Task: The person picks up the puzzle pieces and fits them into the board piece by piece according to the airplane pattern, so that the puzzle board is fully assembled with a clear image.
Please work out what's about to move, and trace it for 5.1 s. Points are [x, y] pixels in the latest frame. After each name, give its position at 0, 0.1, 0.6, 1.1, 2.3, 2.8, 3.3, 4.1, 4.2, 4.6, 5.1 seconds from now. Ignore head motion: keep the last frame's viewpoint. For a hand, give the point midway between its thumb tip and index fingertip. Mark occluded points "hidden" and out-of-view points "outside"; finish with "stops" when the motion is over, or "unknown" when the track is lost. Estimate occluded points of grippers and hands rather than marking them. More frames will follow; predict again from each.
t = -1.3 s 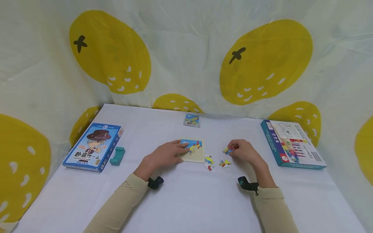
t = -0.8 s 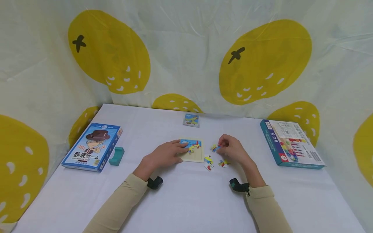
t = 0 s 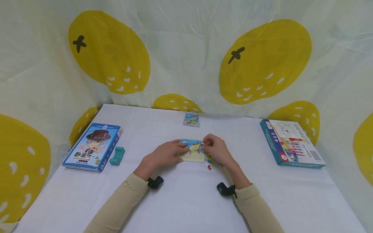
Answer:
white puzzle piece with red spot: [209, 166] [209, 166] [209, 166] [209, 166] [209, 166] [209, 166] [209, 166] [208, 165] [209, 165] [208, 163] [199, 153]
right hand: [206, 146] [206, 146] [204, 147] [203, 149] [202, 150] [209, 151] [213, 159] [213, 165] [213, 166] [209, 165] [203, 152]

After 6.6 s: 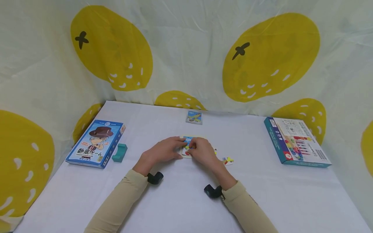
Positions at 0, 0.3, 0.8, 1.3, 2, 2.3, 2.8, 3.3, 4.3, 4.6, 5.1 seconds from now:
yellow, red and white puzzle piece: [228, 161] [228, 161] [228, 161] [228, 161] [228, 161] [228, 161] [227, 160] [222, 157] [197, 152] [193, 152] [192, 151]
right hand: [192, 151] [192, 151] [192, 151] [194, 150] [214, 147] [222, 150] [228, 162] [224, 161] [205, 152] [201, 152] [198, 152]

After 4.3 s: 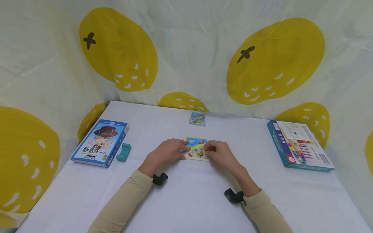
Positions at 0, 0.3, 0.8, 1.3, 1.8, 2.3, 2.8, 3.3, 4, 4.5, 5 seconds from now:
right hand: [209, 153] [204, 153] [201, 153] [201, 154] [201, 154] [204, 155] [213, 149] [222, 153] [224, 153] [226, 153] [219, 151]

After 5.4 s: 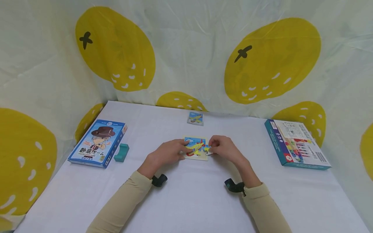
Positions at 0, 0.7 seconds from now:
right hand: [213, 149] [207, 154]

